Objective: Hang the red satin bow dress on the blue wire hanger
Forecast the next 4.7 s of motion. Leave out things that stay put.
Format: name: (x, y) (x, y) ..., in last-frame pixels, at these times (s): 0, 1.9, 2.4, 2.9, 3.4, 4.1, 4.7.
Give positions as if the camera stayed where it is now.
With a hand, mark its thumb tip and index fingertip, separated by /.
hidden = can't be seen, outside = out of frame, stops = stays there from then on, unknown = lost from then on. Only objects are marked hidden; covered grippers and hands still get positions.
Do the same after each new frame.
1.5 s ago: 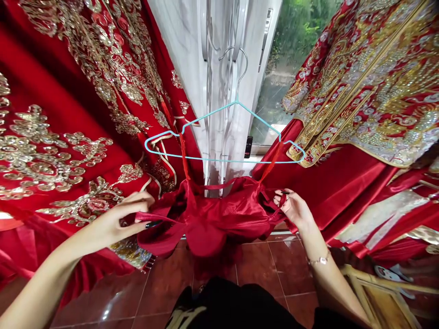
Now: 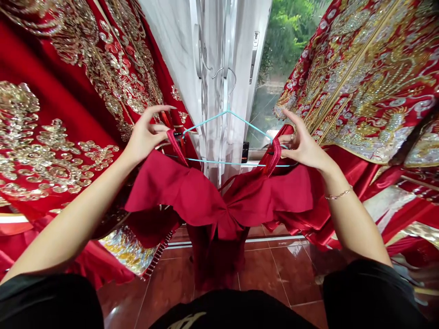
left hand: (178, 129)/(171, 109) (201, 119)/(193, 126) (211, 127)/(198, 132) (182, 209)/(194, 207) (203, 184)/(209, 171) (180, 151)/(179, 164) (177, 157)/(180, 164)
right hand: (275, 145)/(278, 111) (268, 139)/(270, 142) (250, 128)/(251, 126) unknown

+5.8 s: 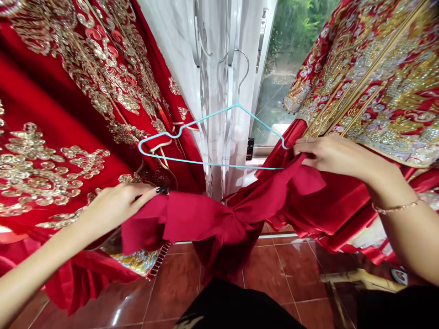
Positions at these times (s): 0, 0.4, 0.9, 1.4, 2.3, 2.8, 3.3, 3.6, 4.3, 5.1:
red satin bow dress: (226, 219) (230, 233) (234, 248) (232, 271) (233, 265) (232, 267) (232, 265) (231, 267) (226, 264) (246, 256)
right hand: (301, 155)/(300, 162) (302, 142)/(302, 142) (303, 217)/(298, 211) (293, 275)/(286, 276) (270, 258)/(267, 260) (286, 249)/(274, 239) (287, 241)/(280, 228) (281, 238)/(283, 228) (291, 230)/(304, 218) (328, 168)/(380, 133)

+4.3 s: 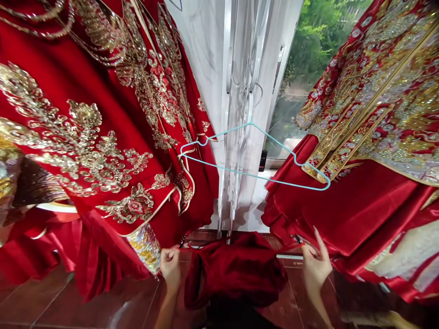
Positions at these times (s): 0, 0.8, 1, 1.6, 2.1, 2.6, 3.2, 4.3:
red satin bow dress: (235, 270) (257, 255) (256, 247) (238, 249) (226, 252) (224, 254) (224, 242) (229, 238)
blue wire hanger: (251, 149) (251, 149) (251, 149) (239, 147) (217, 132) (217, 133) (240, 148) (251, 149)
right hand: (303, 241)/(316, 231) (337, 178)/(387, 150) (329, 166)/(383, 119) (292, 170)/(285, 149) (283, 179)/(284, 160) (250, 188)/(247, 182) (296, 168)/(288, 163) (305, 164)/(296, 159)

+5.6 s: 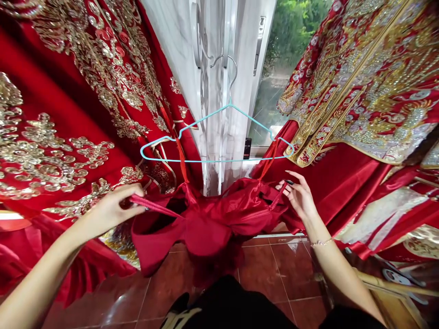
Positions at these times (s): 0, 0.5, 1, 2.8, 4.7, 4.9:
red satin bow dress: (213, 227) (220, 212) (220, 211) (222, 201) (219, 205) (219, 205)
left hand: (147, 204)/(139, 203) (138, 168)/(129, 163) (139, 165)/(131, 163) (153, 130)/(141, 130) (167, 255)/(183, 244) (183, 253)/(199, 235)
right hand: (290, 184)/(289, 173) (300, 158)/(331, 133) (282, 139)/(308, 100) (298, 144)/(312, 154) unknown

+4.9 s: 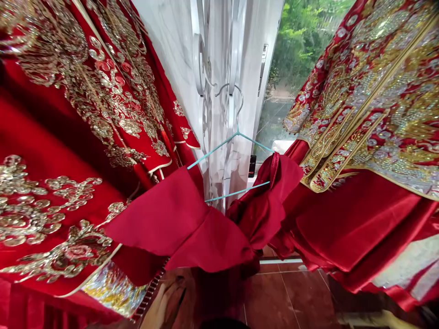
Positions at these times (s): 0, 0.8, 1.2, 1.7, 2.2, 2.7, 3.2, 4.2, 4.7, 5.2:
red satin bow dress: (219, 239) (219, 239) (231, 237) (234, 245) (232, 245) (233, 247) (235, 243) (234, 242) (232, 255) (223, 251)
blue wire hanger: (235, 162) (235, 162) (233, 150) (232, 154) (234, 153) (235, 149) (236, 156) (236, 150) (234, 162) (234, 162)
left hand: (180, 305)/(200, 280) (265, 205)/(265, 204) (276, 150)/(275, 154) (280, 153)/(282, 157) (295, 157)/(295, 163) (279, 156)/(274, 160) (274, 153)/(283, 157) (277, 159)/(297, 156) (235, 231)/(243, 216) (156, 177)/(174, 163)

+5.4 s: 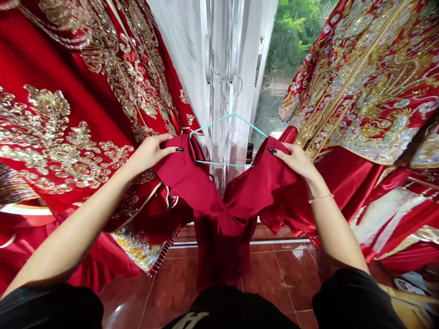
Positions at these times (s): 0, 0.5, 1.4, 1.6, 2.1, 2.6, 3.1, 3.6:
left hand: (179, 145)/(180, 144) (183, 141)/(187, 139) (189, 145)/(196, 130) (184, 167)/(199, 154) (185, 159)/(187, 170) (180, 164)/(176, 171) (186, 168)/(176, 175) (188, 168)/(178, 174)
right hand: (273, 147)/(271, 148) (268, 147)/(273, 132) (204, 159)/(197, 154) (258, 153)/(240, 146) (281, 159)/(264, 162) (280, 160)/(267, 165) (284, 159)/(276, 167) (285, 159)/(271, 167)

